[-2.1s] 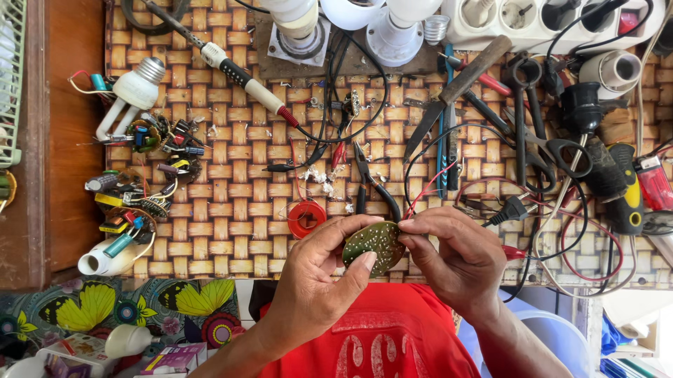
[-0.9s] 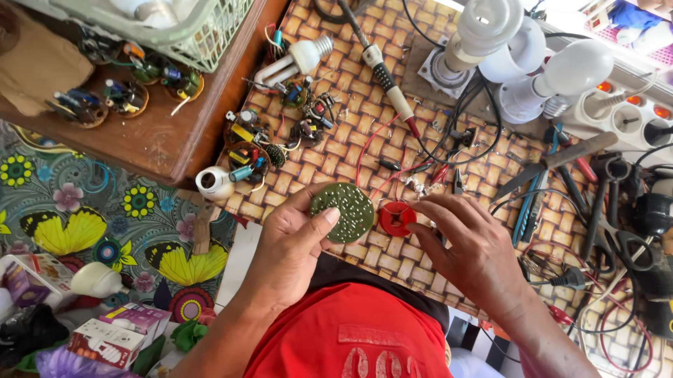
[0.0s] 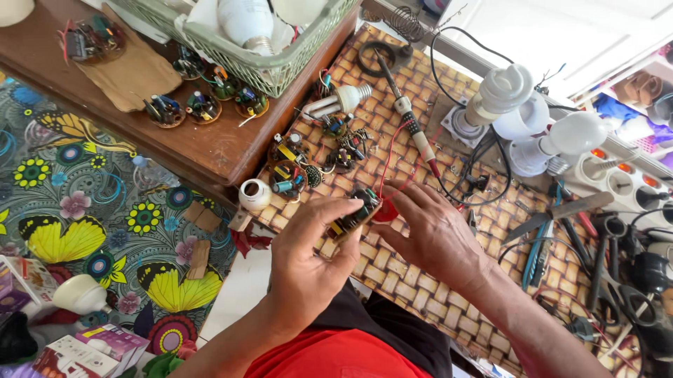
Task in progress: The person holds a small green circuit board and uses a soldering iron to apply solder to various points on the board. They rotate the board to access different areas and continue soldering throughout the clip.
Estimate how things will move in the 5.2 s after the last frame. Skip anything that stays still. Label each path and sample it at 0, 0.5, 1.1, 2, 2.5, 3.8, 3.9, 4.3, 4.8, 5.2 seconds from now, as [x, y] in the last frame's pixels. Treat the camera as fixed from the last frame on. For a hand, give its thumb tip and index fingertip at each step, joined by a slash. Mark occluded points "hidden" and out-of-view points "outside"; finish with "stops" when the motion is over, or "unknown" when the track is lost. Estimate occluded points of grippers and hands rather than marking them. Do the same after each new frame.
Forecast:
round green circuit board with red wires: [355, 214] [380, 216] [384, 204] [377, 206] [373, 208] [370, 216] [368, 215] [359, 206] [365, 208] [364, 210]
red solder spool: [385, 210] hidden hidden [400, 205] [400, 206] [407, 190] [407, 179] stops
left hand: [356, 228]/[356, 204] [378, 237]/[378, 218] [394, 228]/[392, 209] [377, 214]/[379, 196] [366, 216]/[376, 196] [370, 219]/[369, 199] [368, 217]/[369, 197] [358, 210]/[356, 187] [365, 215]/[362, 192] [364, 217]/[362, 194]
right hand: [370, 230]/[381, 189] [390, 217]/[382, 194] [394, 218]/[387, 198] [402, 210]/[401, 203] [405, 212]/[400, 205] [407, 216]/[412, 215] [403, 221]/[405, 217] [395, 228]/[394, 220] [391, 226]/[398, 224] [393, 225]/[398, 225]

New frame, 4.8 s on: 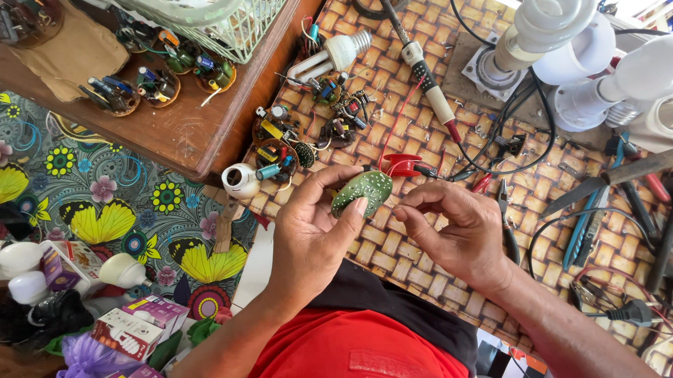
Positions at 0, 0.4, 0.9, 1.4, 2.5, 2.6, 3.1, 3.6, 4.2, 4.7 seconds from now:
round green circuit board with red wires: [363, 193] [361, 195] [362, 196] [368, 201] [366, 197] [368, 197] [373, 199] [364, 200] [323, 195] [316, 206]
left hand: [362, 202]/[357, 173] [361, 205]/[358, 176] [368, 214]/[367, 190] [373, 220]/[371, 192] [371, 212]/[369, 189] [369, 211]/[368, 190] [373, 211]/[375, 197] [363, 211]/[364, 197] [320, 198]/[322, 172] [313, 210]/[320, 184]
right hand: [398, 209]/[407, 207] [400, 208]/[407, 207] [399, 210]/[406, 209] [395, 213]/[399, 213] [398, 213]/[400, 210] [398, 212]/[399, 211] [397, 218]/[395, 214] [391, 217]/[391, 214] [412, 90]/[421, 68] [423, 77]/[436, 51]

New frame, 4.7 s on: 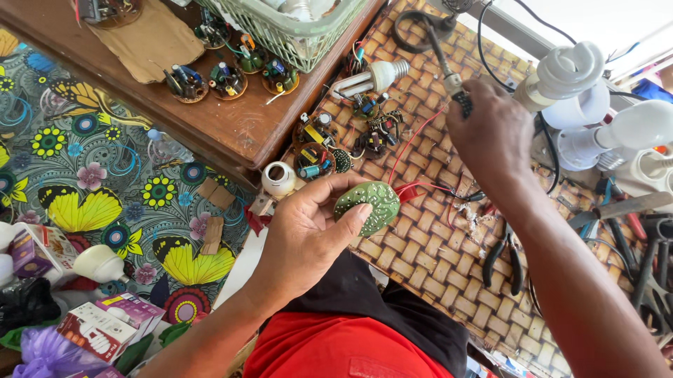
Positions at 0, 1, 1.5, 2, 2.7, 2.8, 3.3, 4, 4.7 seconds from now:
round green circuit board with red wires: [367, 206] [419, 232] [404, 222] [403, 208] stops
soldering iron: [454, 85] [498, 196] [521, 217] [517, 226] [507, 222] stops
left hand: [366, 208]/[371, 186] [423, 231]/[429, 212] [408, 223]/[414, 204] [405, 207]/[409, 192] stops
right hand: [452, 107]/[465, 87] [455, 201]/[454, 185] [496, 243]/[500, 196] [504, 237]/[510, 207] [498, 229]/[513, 214] [499, 229]/[512, 214] [495, 233]/[509, 215] stops

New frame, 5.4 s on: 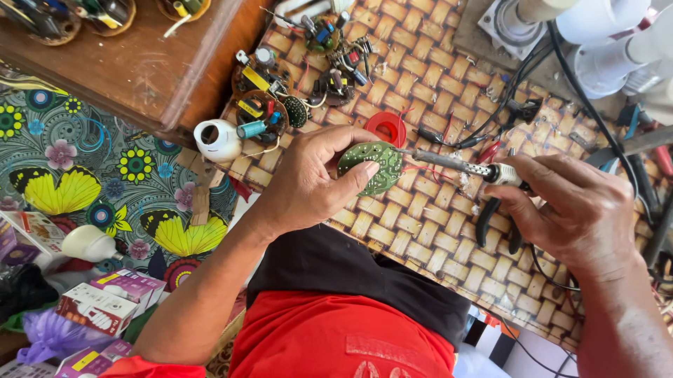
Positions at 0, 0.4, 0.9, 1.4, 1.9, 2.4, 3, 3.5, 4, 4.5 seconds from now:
right hand: [492, 189]/[511, 169] [491, 188]/[511, 169] [487, 189]/[509, 169] [485, 191]/[508, 170] [480, 190]/[506, 169] [479, 187]/[501, 167] [476, 186]/[503, 172] [480, 186]/[502, 170] [487, 191]/[512, 169] [485, 189]/[512, 169]

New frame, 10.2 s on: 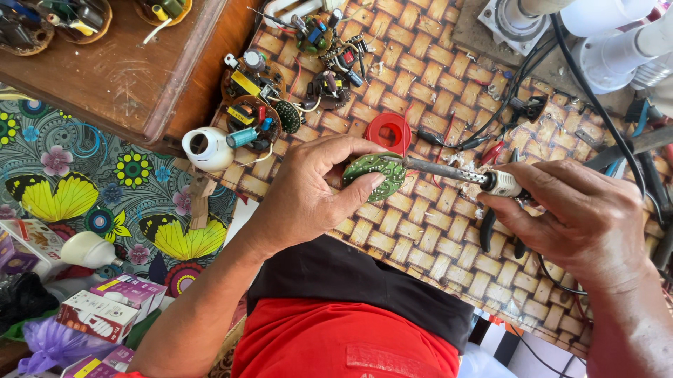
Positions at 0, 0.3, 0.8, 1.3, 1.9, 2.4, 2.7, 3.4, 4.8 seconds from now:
round green circuit board with red wires: [373, 176] [375, 173] [386, 166] [388, 159] [382, 156] [392, 163] [392, 162] [393, 161] [398, 158]
soldering iron: [500, 183] [511, 179] [550, 159] [535, 172] [527, 180] [515, 178] [514, 176] [510, 176] [524, 172]
left hand: [377, 178]/[386, 158] [379, 177]/[380, 142] [389, 170]/[388, 141] [391, 157]/[391, 132] [390, 161]/[385, 128] [401, 159]/[397, 137] [399, 157]/[396, 136] [398, 157]/[396, 138] [402, 158]/[396, 126]
right hand: [485, 193]/[510, 172] [493, 193]/[518, 168] [533, 178]/[554, 149] [524, 191]/[541, 156] [508, 193]/[525, 163] [503, 190]/[528, 165] [499, 187]/[526, 167] [500, 188]/[522, 177] [510, 187]/[535, 163]

